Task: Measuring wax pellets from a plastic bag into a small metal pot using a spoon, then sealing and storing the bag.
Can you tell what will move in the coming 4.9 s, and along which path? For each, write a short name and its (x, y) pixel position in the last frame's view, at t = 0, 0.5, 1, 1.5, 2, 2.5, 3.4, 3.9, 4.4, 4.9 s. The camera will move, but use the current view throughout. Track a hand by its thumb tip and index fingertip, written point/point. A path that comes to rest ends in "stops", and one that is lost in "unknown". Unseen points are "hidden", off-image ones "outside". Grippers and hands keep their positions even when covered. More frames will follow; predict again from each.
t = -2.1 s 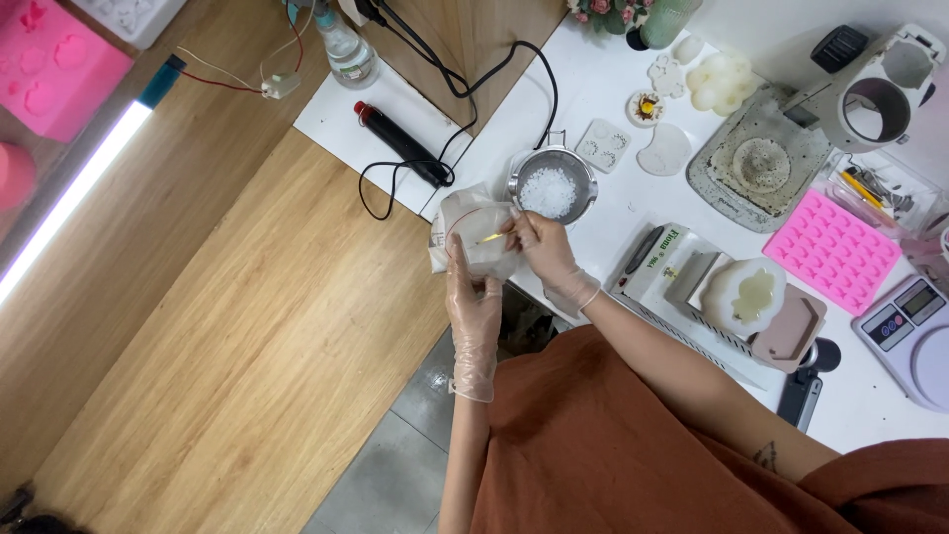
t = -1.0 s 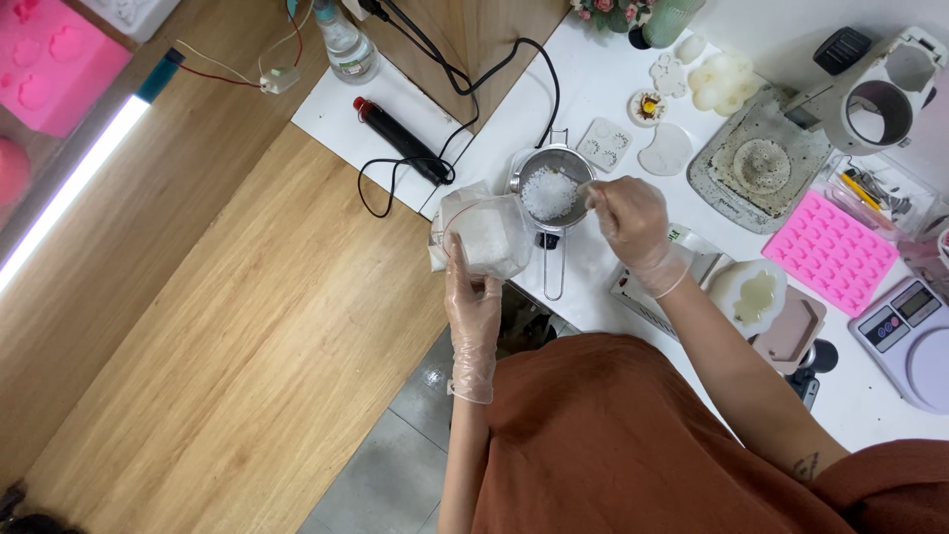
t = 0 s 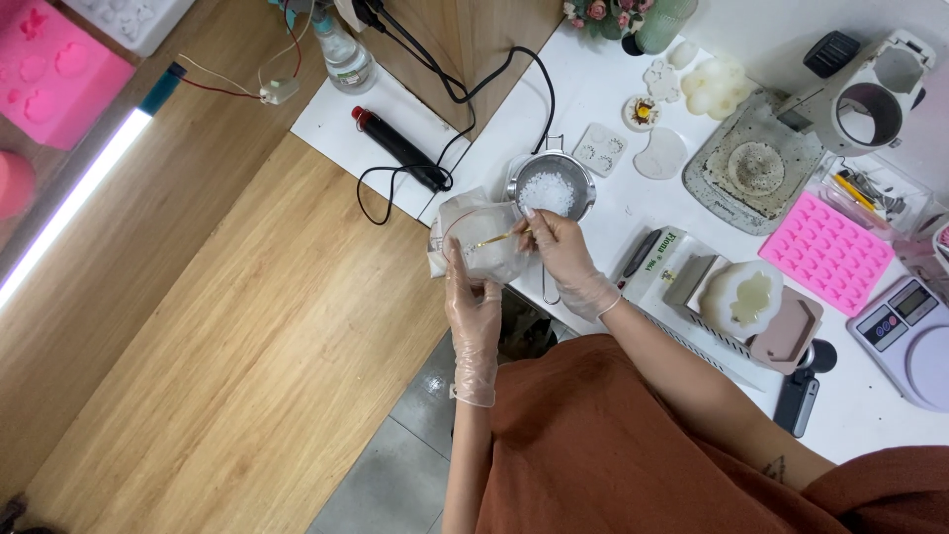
small gold spoon: (501, 237) (564, 187) (575, 186) (483, 248) (506, 234) (588, 175) (495, 242) (531, 229) (568, 196) (597, 177)
left hand: (489, 280)/(449, 236) (494, 279)/(451, 234) (491, 281)/(449, 234) (488, 284)/(450, 237) (492, 280)/(451, 235) (496, 278)/(453, 235) (495, 282)/(455, 237) (494, 280)/(452, 236) (494, 275)/(453, 236) (464, 265)/(462, 265)
right hand: (530, 213)/(515, 234) (623, 164)/(597, 187) (581, 190)/(584, 196) (490, 237)/(484, 252) (540, 213)/(523, 231) (643, 161)/(616, 180) (511, 229)/(500, 243) (581, 203)/(560, 224) (586, 204)/(585, 206) (611, 175)/(602, 174)

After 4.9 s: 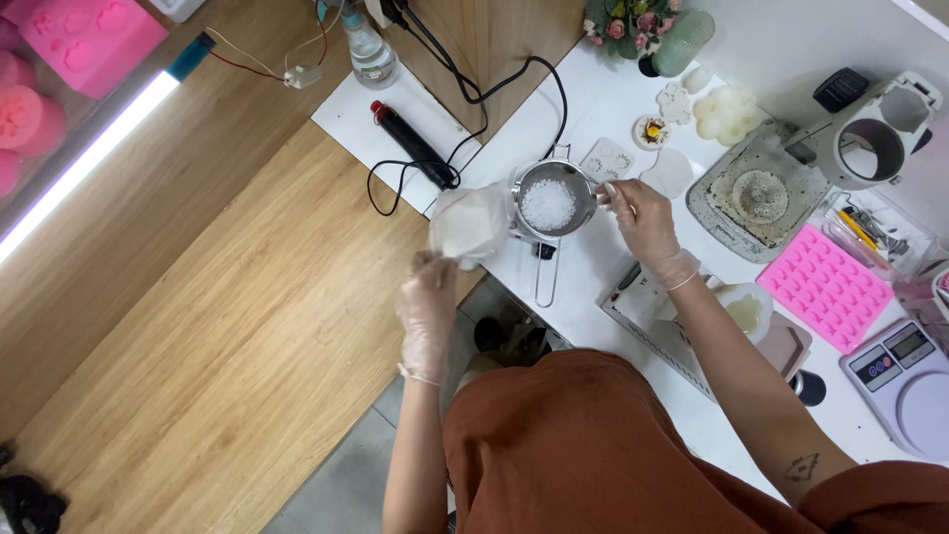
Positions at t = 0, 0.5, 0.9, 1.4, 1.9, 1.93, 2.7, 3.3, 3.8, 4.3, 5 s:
clear zip bag of white wax pellets: (469, 225) (448, 237) (420, 278) (353, 314) (343, 319) (345, 320) (364, 328) (379, 308) (370, 316) (382, 323) (389, 321)
left hand: (456, 265)/(454, 266) (423, 262)/(416, 270) (386, 300)/(381, 306) (310, 338)/(301, 331) (352, 363)/(323, 282) (353, 360)/(326, 284) (356, 356)/(355, 342) (344, 312)/(358, 322) (321, 314)/(332, 315) (330, 329)/(341, 329) (330, 324)/(347, 324)
right hand: (607, 192)/(599, 190) (587, 199)/(591, 167) (464, 243)/(460, 235) (399, 273)/(402, 259) (368, 294)/(359, 238) (371, 299)/(361, 240) (379, 338)/(358, 298) (402, 271)/(408, 289) (387, 276)/(392, 294) (389, 281)/(401, 288) (406, 276)/(413, 280)

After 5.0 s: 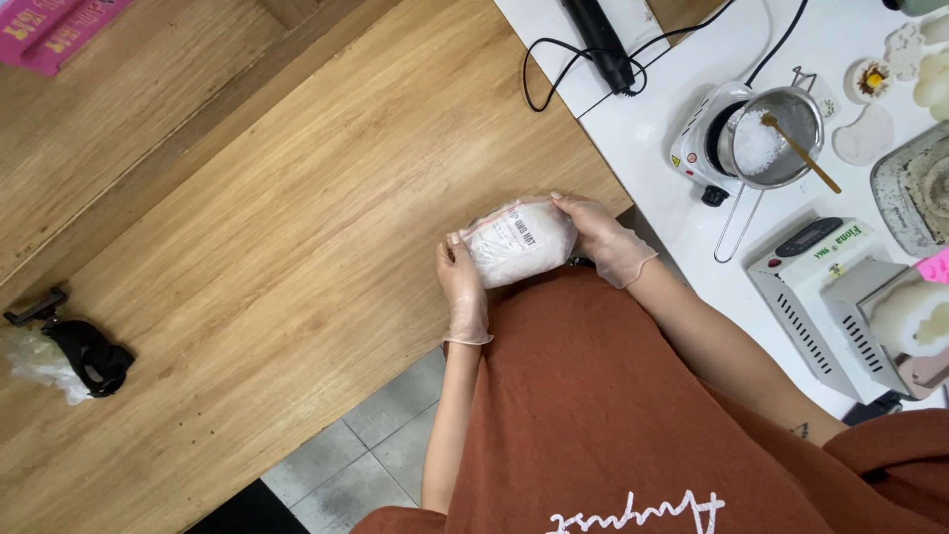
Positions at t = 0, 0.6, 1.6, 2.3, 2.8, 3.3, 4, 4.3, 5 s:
left hand: (451, 234)/(462, 236) (452, 235)/(465, 247) (452, 242)/(459, 242) (455, 240)/(455, 238) (451, 238)/(454, 241) (452, 238)/(455, 242) (461, 232)/(465, 229) (464, 229)/(469, 228) (474, 226)/(476, 223)
right hand: (551, 195)/(545, 201) (549, 193)/(544, 209) (474, 231)/(474, 234) (467, 232)/(470, 237) (464, 239)/(469, 241) (473, 234)/(478, 236) (484, 225)/(489, 228) (492, 224)/(498, 227) (501, 216)/(503, 220)

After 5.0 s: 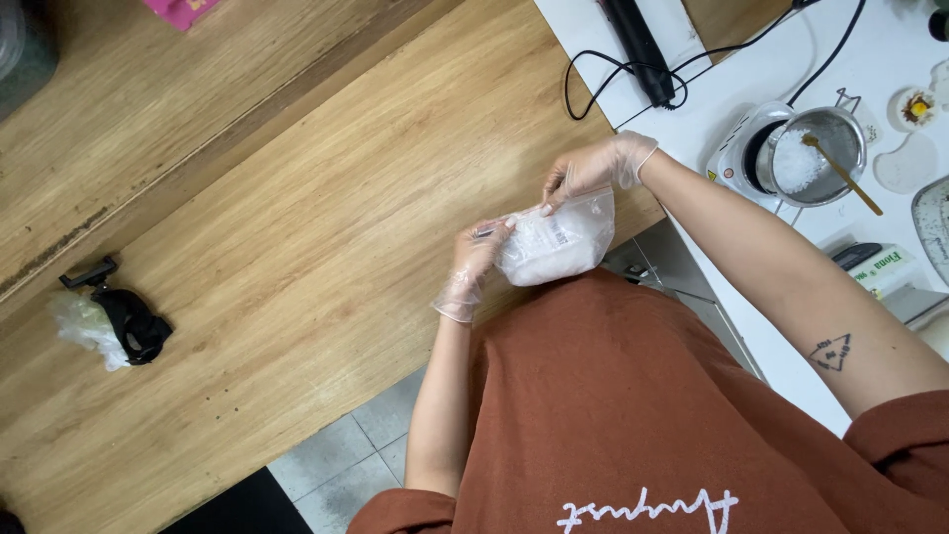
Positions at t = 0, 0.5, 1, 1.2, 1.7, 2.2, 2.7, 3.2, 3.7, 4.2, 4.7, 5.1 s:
clear zip bag of white wax pellets: (555, 242) (550, 240) (544, 242) (545, 242) (545, 239) (547, 239) (547, 252) (526, 178) (457, 202) (482, 203) (496, 216) (488, 216)
left hand: (512, 225)/(513, 223) (505, 223)/(503, 223) (500, 222)/(498, 221) (499, 223)/(498, 222) (498, 222)/(497, 222) (501, 223)/(500, 222) (522, 225)/(513, 226) (363, 205)/(394, 210) (410, 238)/(391, 215) (401, 281)/(397, 264) (555, 263)/(578, 267) (515, 247)/(527, 254)
right hand: (542, 214)/(542, 220) (551, 215)/(550, 216) (557, 214)/(559, 219) (558, 212)/(558, 217) (582, 209)/(584, 210) (589, 201)/(587, 205) (545, 228)/(555, 223) (502, 160)/(526, 160) (472, 149)/(478, 102) (485, 105)/(499, 45) (489, 144)/(489, 135) (518, 191)/(531, 182)

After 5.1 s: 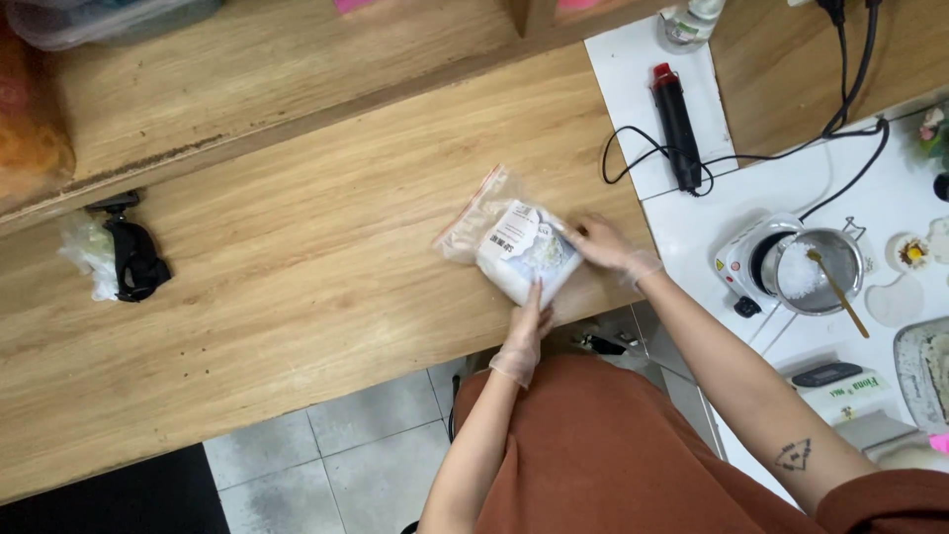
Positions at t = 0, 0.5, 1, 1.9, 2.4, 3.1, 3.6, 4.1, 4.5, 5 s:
clear zip bag of white wax pellets: (517, 245) (589, 185) (559, 218) (594, 234) (626, 233) (631, 238) (617, 206) (657, 198) (620, 232) (553, 275)
left hand: (536, 280)/(543, 290) (576, 254)/(561, 243) (536, 230)/(542, 247) (532, 230)/(536, 241) (471, 187)/(476, 213) (527, 186)/(558, 195) (506, 177)/(511, 206) (423, 221)/(446, 255) (538, 246)/(585, 262) (537, 304)/(539, 269)
right hand: (553, 229)/(565, 225) (652, 219)/(618, 206) (603, 231)/(600, 263) (637, 232)/(637, 222) (680, 238)/(683, 222) (692, 251)/(688, 227) (669, 237)/(685, 181) (704, 197)/(709, 182) (631, 267)/(653, 241) (606, 304)/(591, 258)

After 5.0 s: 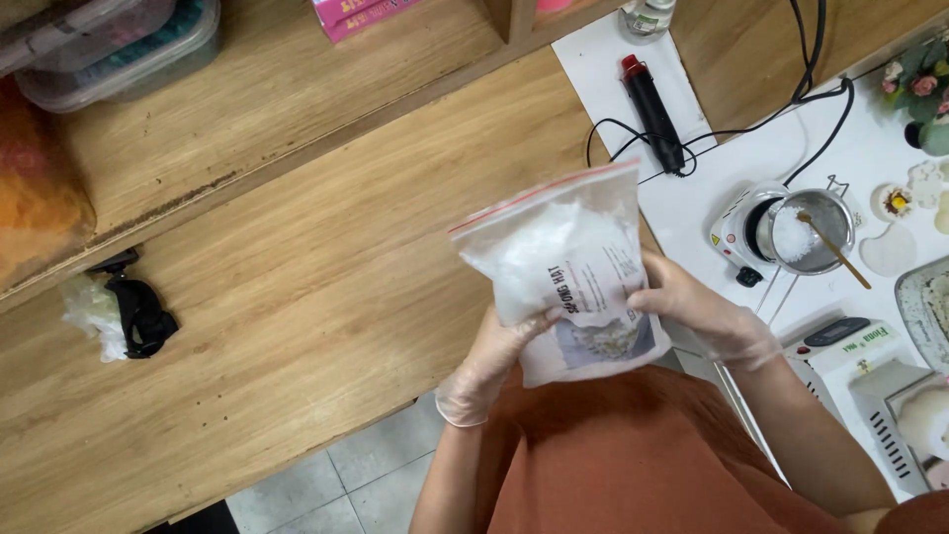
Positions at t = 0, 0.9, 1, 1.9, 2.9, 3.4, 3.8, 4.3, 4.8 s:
clear zip bag of white wax pellets: (569, 282) (511, 322) (509, 318) (532, 238) (531, 255) (540, 246) (543, 238) (546, 248) (556, 257)
left hand: (560, 312)/(554, 279) (486, 291)/(484, 286) (480, 280)/(479, 281) (546, 265)/(537, 225) (576, 285)/(554, 241) (581, 283)/(557, 236) (577, 265)/(564, 218) (572, 261)/(568, 220) (539, 262)/(524, 249)
right hand: (628, 300)/(601, 260) (530, 298)/(527, 290) (527, 288)/(523, 287) (525, 239)/(540, 200) (543, 267)/(549, 231) (557, 253)/(559, 217) (559, 237)/(568, 209) (577, 237)/(585, 207) (579, 250)/(571, 253)

